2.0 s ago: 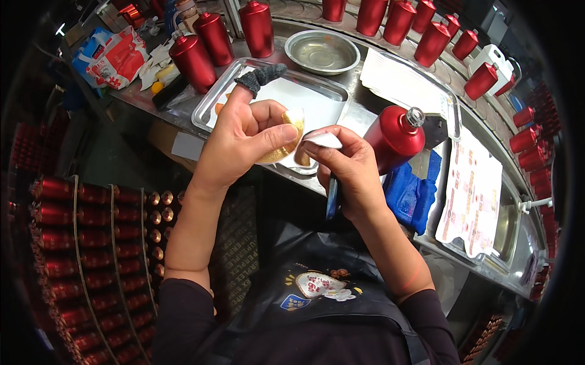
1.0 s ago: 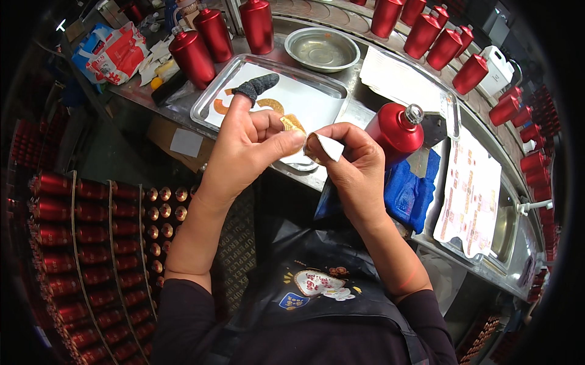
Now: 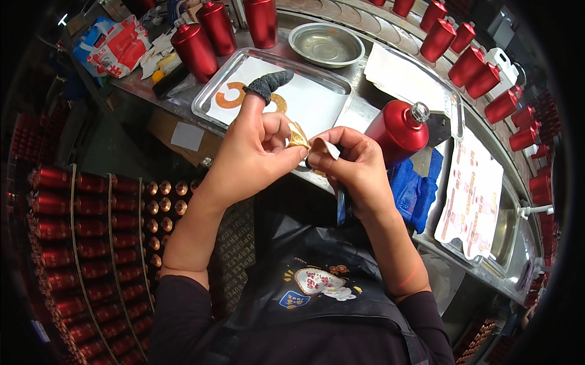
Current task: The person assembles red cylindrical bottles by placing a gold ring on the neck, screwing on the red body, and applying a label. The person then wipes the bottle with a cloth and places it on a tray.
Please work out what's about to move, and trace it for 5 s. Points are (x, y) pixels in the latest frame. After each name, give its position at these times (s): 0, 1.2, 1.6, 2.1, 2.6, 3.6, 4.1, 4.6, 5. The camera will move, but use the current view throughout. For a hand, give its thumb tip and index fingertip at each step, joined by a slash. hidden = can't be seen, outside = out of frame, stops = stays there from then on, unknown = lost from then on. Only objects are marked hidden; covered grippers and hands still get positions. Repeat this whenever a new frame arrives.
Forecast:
gold C-shaped ring decal: (297, 136) (275, 105) (293, 67) (316, 90) (310, 93) (307, 88) stops
gold C-shaped ring decal: (317, 155) (327, 178) (360, 195) (370, 196) (404, 174) (399, 165) (393, 207) (404, 145) (407, 138)
white backing paper piece: (328, 148) (345, 165) (377, 187) (386, 190) hidden hidden hidden hidden hidden
dark blue scraper card: (341, 205) (345, 225) (374, 242) (384, 241) (420, 233) (408, 248) (403, 254) (426, 208) (439, 170)
left hand: (303, 146)/(277, 118) (282, 102)/(256, 96) (288, 73)/(284, 60) (309, 92)/(311, 78) (309, 98)/(310, 75) (402, 158)/(388, 131) (390, 198)/(374, 144) (390, 131)/(372, 115) (375, 117)/(354, 95)
right hand: (310, 154)/(314, 145) (321, 166)/(324, 163) (358, 185)/(359, 182) (368, 188)/(368, 183) (416, 172)/(399, 158) (401, 229)/(396, 212) (399, 210)/(391, 202) (426, 140)/(425, 124) (426, 131)/(414, 113)

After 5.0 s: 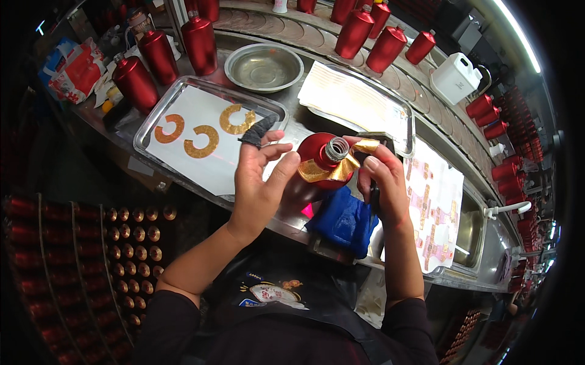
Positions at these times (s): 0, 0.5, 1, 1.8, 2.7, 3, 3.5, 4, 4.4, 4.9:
red bottle: (314, 169) (316, 169) (319, 166) (320, 164) (320, 164) (321, 163) (320, 164) (319, 161) (320, 164) (321, 158)
gold C-shaped ring decal: (336, 170) (336, 169) (333, 176) (331, 174) (330, 176) (330, 176) (329, 175) (321, 166) (327, 171) (323, 162)
left hand: (294, 155)/(276, 130) (306, 152)/(292, 145) (312, 162)/(288, 153) (319, 166)/(288, 154) (324, 170)/(291, 151) (326, 169)/(293, 152) (322, 159)/(298, 151) (335, 219)/(329, 176) (313, 175)/(305, 152) (335, 195)/(325, 177)
right hand: (358, 162)/(347, 141) (344, 176)/(351, 136) (345, 176)/(358, 133) (339, 174)/(344, 129) (336, 170)/(342, 124) (336, 171)/(343, 123) (336, 172)/(343, 125) (337, 169)/(344, 126) (336, 170)/(344, 124) (359, 147)/(341, 122)

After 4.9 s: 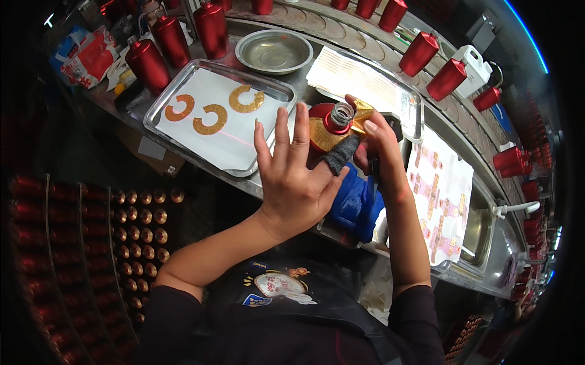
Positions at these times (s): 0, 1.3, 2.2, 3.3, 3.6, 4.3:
red bottle: (327, 132) (325, 148) (325, 149) stops
gold C-shaped ring decal: (329, 138) (334, 155) (329, 162) (334, 160) (339, 160) (332, 165)
dark blue scraper card: (371, 181) (369, 194) (365, 205) (362, 192) (383, 203) (371, 148)
left hand: (340, 171)/(331, 152) (336, 162)/(326, 119) (322, 154)/(319, 105) (334, 164)/(332, 123) (335, 164)/(331, 124) (329, 170)/(323, 124)
right hand: (365, 123)/(348, 100) (343, 148)/(339, 117) (351, 153)/(346, 121) (355, 133)/(337, 130) (402, 163)/(381, 163) (362, 145)/(372, 121)

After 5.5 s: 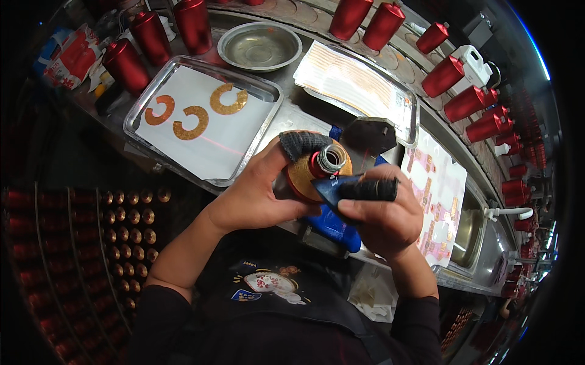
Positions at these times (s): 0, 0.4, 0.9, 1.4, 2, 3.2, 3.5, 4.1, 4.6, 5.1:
red bottle: (314, 172) (321, 172) (317, 167) (317, 164) (309, 158) (304, 168) (301, 171) (303, 168) (312, 158) (316, 139)
gold C-shaped ring decal: (309, 177) (323, 182) (312, 168) (311, 166) (307, 170) (301, 183) (297, 184) (303, 180) (316, 157) (319, 121)
dark blue scraper card: (336, 193) (316, 211) (330, 194) (329, 191) (297, 200) (359, 163) (325, 121) (358, 146) (334, 201) (364, 216)
left hand: (314, 212)/(321, 146) (331, 199)/(309, 140) (324, 205)/(317, 140) (325, 198)/(311, 131) (326, 185)/(293, 138) (308, 211)/(304, 136) (296, 214)/(298, 128) (302, 209)/(300, 138) (327, 188)/(296, 139) (335, 177)/(307, 99)
right hand: (343, 208)/(341, 200) (333, 222)/(330, 214) (337, 207)/(336, 196) (337, 200)/(337, 192) (310, 222)/(302, 207) (347, 164)/(357, 151) (313, 121)/(318, 108) (349, 136)/(355, 123) (327, 213)/(325, 205) (362, 220)/(367, 200)

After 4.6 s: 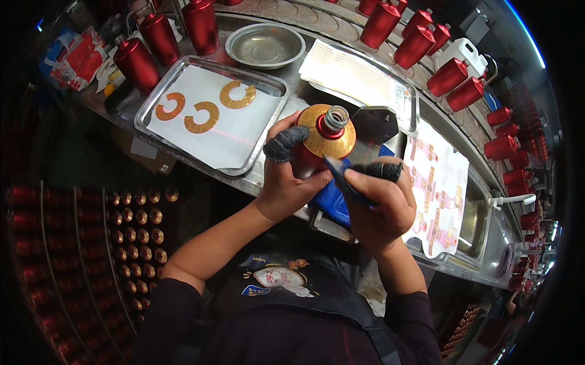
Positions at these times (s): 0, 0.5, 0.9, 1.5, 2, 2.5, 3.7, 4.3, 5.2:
red bottle: (321, 141) (324, 121) (370, 181) (363, 176) (363, 176) (363, 176) (367, 172) stops
gold C-shaped ring decal: (324, 141) (326, 106) (380, 136) (377, 135) (377, 135) hidden hidden hidden hidden
dark blue scraper card: (344, 178) (372, 196) (385, 238) (389, 237) (401, 228) (444, 176) (378, 263) stops
thin gold strip decal: hidden hidden hidden hidden hidden (428, 130) (361, 223) (363, 225) (359, 223)
left hand: (336, 171)/(305, 125) (342, 158)/(314, 88) (395, 169)/(363, 143) (307, 57)/(290, 51) (293, 53)/(289, 45) (447, 110)/(436, 90) (339, 214)/(352, 168) (349, 217)/(340, 161) (343, 213)/(332, 157)
right hand: (337, 191)/(336, 180) (370, 199)/(374, 180) (365, 233)/(384, 197) (388, 212)/(393, 188) (400, 197)/(406, 175) (431, 132)/(428, 121) (373, 226)/(375, 231) (380, 230)/(380, 236) (377, 228)/(378, 234)

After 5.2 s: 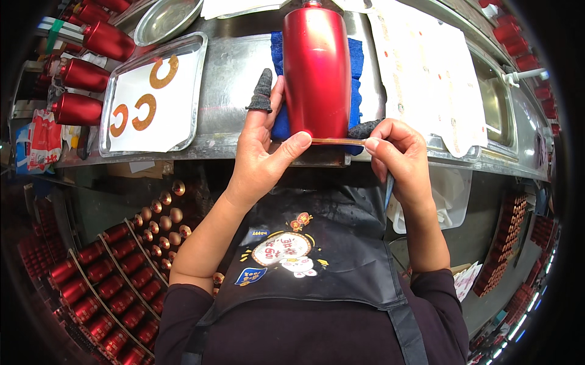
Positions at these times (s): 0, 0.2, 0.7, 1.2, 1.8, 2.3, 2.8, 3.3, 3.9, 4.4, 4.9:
dark blue scraper card: (388, 190) (389, 188) (390, 192) (389, 192) (381, 189) (375, 183) (372, 187) (386, 195) (375, 188) (383, 189) (379, 191)
thin gold strip decal: (338, 141) (338, 141) (339, 142) (335, 143) (339, 141) (340, 139) (329, 141) (333, 142) (327, 141) (333, 141) (322, 142)
left hand: (308, 137)/(271, 77) (309, 137)/(272, 77) (311, 137)/(277, 80) (304, 132)/(270, 79) (306, 166)/(305, 135) (297, 161)/(308, 139) (317, 141)/(322, 103) (294, 163)/(294, 138) (316, 147)/(310, 102) (304, 159)/(315, 137) (297, 157)/(285, 118)
right hand: (368, 140)/(373, 147) (367, 140)/(373, 147) (368, 141)/(374, 149) (369, 140)/(374, 148) (362, 139)/(368, 146) (356, 138)/(363, 143) (350, 144)/(355, 147) (363, 145)/(370, 149) (352, 144)/(355, 147) (360, 143)/(365, 146) (354, 148)/(359, 149)

